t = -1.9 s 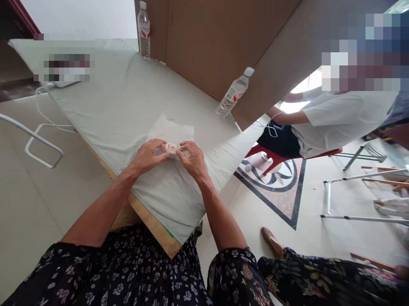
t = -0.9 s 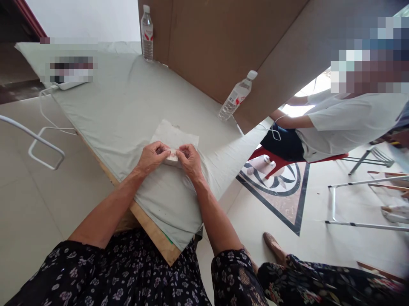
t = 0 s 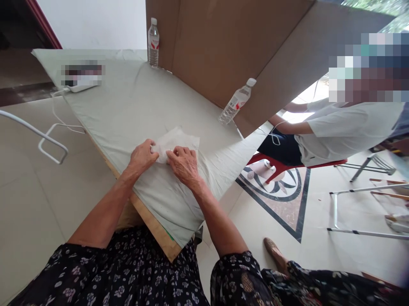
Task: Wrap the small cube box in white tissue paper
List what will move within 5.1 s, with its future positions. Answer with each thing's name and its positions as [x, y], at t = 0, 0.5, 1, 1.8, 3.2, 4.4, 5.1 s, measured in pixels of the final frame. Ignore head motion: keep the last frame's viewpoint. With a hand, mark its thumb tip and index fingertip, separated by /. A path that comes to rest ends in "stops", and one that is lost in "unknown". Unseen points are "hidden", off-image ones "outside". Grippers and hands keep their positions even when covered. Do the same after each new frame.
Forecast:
white tissue paper sheet: [174, 143] [175, 143] [183, 143] [185, 150] [182, 145] [183, 144] [179, 142]
left hand: [155, 154]/[155, 146] [160, 153]/[154, 155] [168, 151]/[166, 152] [173, 154]/[175, 156] [176, 157]/[177, 157] [176, 157]/[182, 153] [175, 153]/[172, 151]
right hand: [168, 159]/[167, 156] [166, 158]/[167, 156] [169, 157]/[169, 155] [197, 161]/[202, 155] [185, 154]/[196, 145] [183, 151]/[191, 138] [179, 157]/[175, 142]

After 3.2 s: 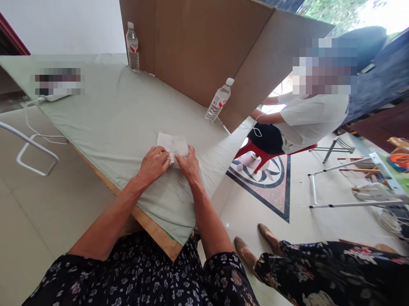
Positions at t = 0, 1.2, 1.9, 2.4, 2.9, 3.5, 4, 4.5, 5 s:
white tissue paper sheet: [173, 146] [173, 145] [169, 143] [171, 147] [170, 147] [170, 145] [169, 162] [168, 154] [168, 155]
left hand: [167, 158]/[169, 159] [168, 158]/[173, 154] [166, 155]/[163, 153] [167, 158]/[164, 155] [169, 160]/[172, 152] [168, 160]/[167, 151] [166, 162]/[166, 155] [165, 162]/[168, 149] [168, 162]/[166, 145]
right hand: [175, 155]/[186, 145] [174, 151]/[180, 138] [170, 158]/[165, 143] [181, 151]/[183, 144] [168, 142]/[171, 141] [169, 139]/[169, 138] [169, 164]/[167, 160] [170, 153]/[170, 153] [178, 153]/[176, 151]

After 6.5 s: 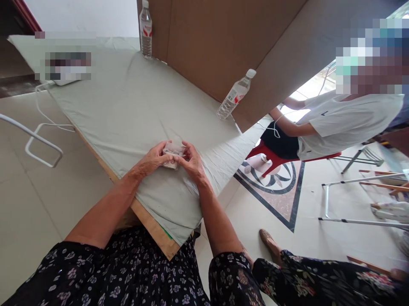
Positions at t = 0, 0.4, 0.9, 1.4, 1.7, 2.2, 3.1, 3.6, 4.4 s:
small cream cube box with red print: [170, 161] [170, 158] [171, 158] [169, 159] [169, 157] [170, 156] [170, 153] [168, 152] [169, 162]
left hand: [175, 157]/[174, 142] [172, 155]/[170, 140] [171, 153]/[169, 140] [169, 150]/[171, 140] [168, 150]/[171, 141] [162, 156]/[164, 134] [166, 157]/[166, 135] [168, 156]/[168, 136] [174, 156]/[170, 137]
right hand: [173, 155]/[179, 141] [173, 154]/[176, 143] [173, 152]/[173, 147] [172, 151]/[170, 151] [169, 163]/[167, 155] [168, 164]/[179, 139] [170, 159]/[176, 143] [171, 151]/[168, 152] [182, 113]/[182, 118]

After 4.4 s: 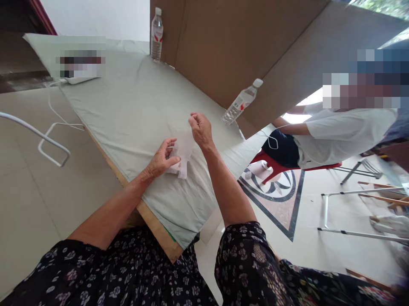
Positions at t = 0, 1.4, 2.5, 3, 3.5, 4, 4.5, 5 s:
small cream cube box with red print: [174, 165] [178, 158] [179, 158] [178, 158] [217, 159] [218, 159] [218, 157] [181, 158]
left hand: [180, 159]/[176, 140] [155, 145]/[154, 148] [170, 168]/[180, 160] [171, 173]/[174, 152] [171, 178]/[174, 150] [170, 174]/[172, 149] [169, 173]/[168, 148] [170, 175]/[168, 148]
right hand: [190, 118]/[188, 122] [201, 146]/[201, 144] [209, 143]/[201, 142] [180, 165]/[181, 149] [215, 162]/[222, 152] [180, 178]/[184, 161] [212, 160]/[221, 149] [178, 163]/[177, 149]

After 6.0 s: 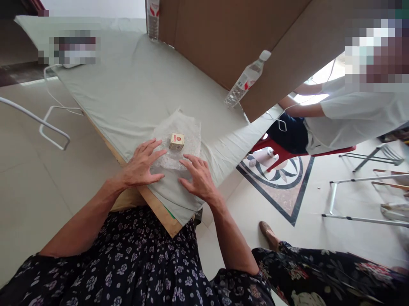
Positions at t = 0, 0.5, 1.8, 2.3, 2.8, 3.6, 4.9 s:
white tissue paper sheet: [176, 141] [177, 128] [175, 129] [173, 129] [184, 129] [185, 135] [183, 128]
left hand: [161, 173]/[167, 152] [171, 145]/[169, 146] [157, 140]/[158, 133] [158, 140]/[155, 142] [169, 139]/[171, 140] [177, 144]/[177, 144] [178, 145]/[181, 138]
right hand: [180, 176]/[177, 161] [186, 145]/[187, 147] [170, 147]/[169, 145] [169, 148]/[170, 143] [171, 146]/[171, 137] [191, 143]/[202, 137] [180, 139]/[184, 128]

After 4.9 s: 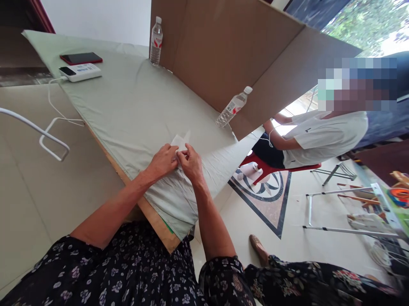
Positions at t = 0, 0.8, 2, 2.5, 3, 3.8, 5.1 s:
small cream cube box with red print: hidden hidden [170, 154] [175, 155] [174, 162] stops
white tissue paper sheet: [181, 143] [180, 148] [178, 156] [178, 153] [177, 156] stops
left hand: [176, 158]/[178, 152] [176, 159]/[176, 145] [175, 158]/[175, 151] [175, 157]/[177, 150] [176, 159]/[179, 150] [179, 152]/[176, 143] [174, 152]/[175, 141]
right hand: [178, 152]/[182, 143] [189, 150]/[191, 146] [180, 155]/[179, 157] [178, 153]/[177, 152] [181, 161]/[184, 152] [176, 157]/[183, 146] [179, 151]/[178, 152]

